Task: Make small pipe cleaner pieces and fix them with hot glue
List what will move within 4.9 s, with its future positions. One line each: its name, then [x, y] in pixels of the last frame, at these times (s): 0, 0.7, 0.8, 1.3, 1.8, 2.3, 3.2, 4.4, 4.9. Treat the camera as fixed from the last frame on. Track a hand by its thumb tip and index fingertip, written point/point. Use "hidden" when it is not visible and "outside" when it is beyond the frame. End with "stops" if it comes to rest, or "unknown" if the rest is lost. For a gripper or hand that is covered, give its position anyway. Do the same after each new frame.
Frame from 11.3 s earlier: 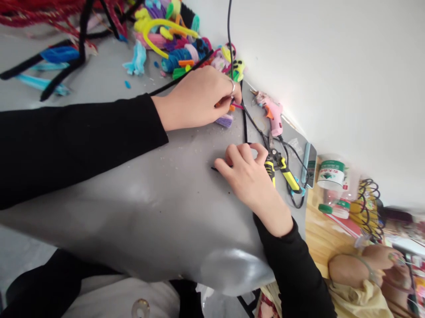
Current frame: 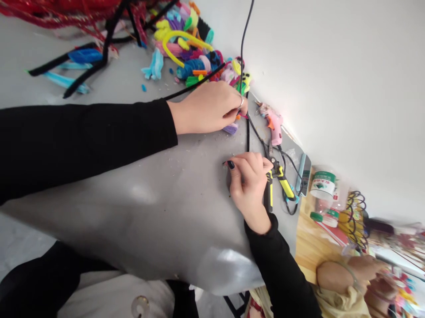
right hand: [236, 163]/[228, 166] [234, 164]/[221, 164] [235, 165]/[222, 165] [235, 165]/[220, 164] [247, 164]/[236, 166] [234, 163]/[223, 164] [238, 164]/[229, 168] [232, 163]/[222, 166] [233, 164]/[221, 166]

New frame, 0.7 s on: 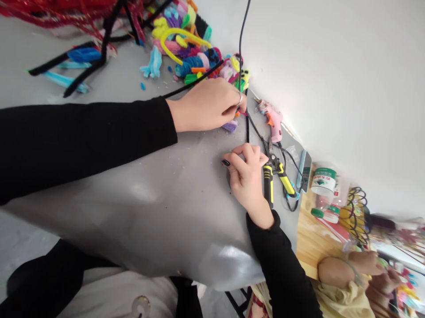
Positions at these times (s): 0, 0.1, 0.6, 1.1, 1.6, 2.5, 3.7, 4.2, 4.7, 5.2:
right hand: [234, 161]/[221, 162] [235, 162]/[222, 163] [235, 162]/[220, 162] [247, 161]/[236, 163] [234, 160]/[223, 161] [238, 162]/[229, 165] [232, 160]/[222, 164] [233, 161]/[221, 164] [234, 161]/[223, 163] [254, 158]/[244, 155]

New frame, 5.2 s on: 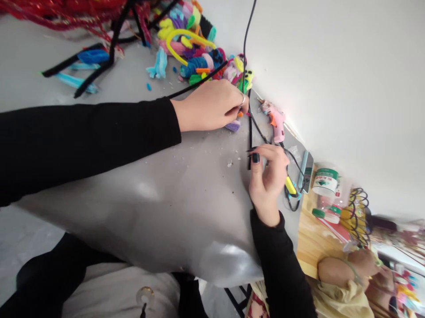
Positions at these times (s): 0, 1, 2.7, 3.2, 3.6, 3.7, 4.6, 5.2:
right hand: [257, 158]/[247, 155] [240, 163]/[232, 164] [232, 160]/[233, 167] [256, 156]/[252, 157] [252, 156]/[248, 151] [253, 155]/[250, 148] [276, 147]/[260, 145] [272, 151]/[252, 142]

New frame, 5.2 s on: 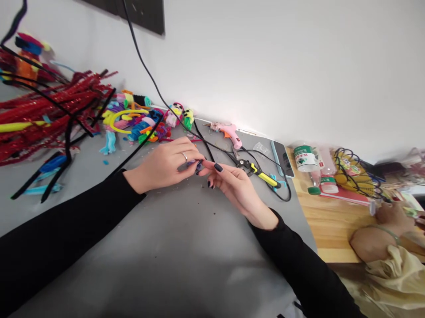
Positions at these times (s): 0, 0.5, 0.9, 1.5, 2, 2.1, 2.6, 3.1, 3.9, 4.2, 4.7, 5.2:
left hand: [197, 161]/[204, 166] [191, 152]/[203, 154] [197, 158]/[198, 161] [200, 158]/[199, 161] [186, 146]/[190, 151] [183, 143]/[184, 151] [23, 141]/[23, 132] outside outside unknown
right hand: [216, 167]/[202, 166] [222, 168]/[204, 159] [219, 173]/[201, 161] [221, 174]/[202, 158] [223, 171]/[215, 167] [224, 167]/[225, 171] [229, 166]/[231, 182] [235, 165]/[236, 177] [243, 166]/[243, 176] [241, 167]/[242, 177] [242, 166]/[242, 176] [233, 172]/[234, 159]

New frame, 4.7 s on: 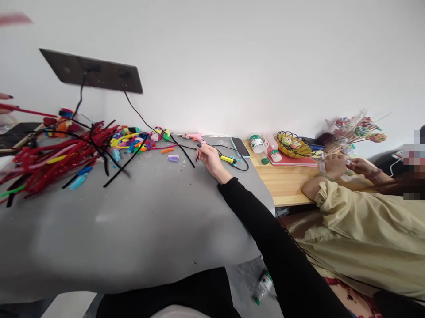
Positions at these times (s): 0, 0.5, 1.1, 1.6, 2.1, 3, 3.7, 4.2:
red pipe cleaner: hidden [114, 100] [182, 130] [183, 131] [188, 129] [199, 142] [209, 140] [197, 141]
right hand: [197, 146]/[202, 154] [192, 150]/[193, 144] [194, 140]/[193, 145] [204, 133]/[200, 142] [184, 143]/[184, 147] [185, 139]/[185, 142] [197, 131]/[203, 145] [197, 132]/[199, 138]

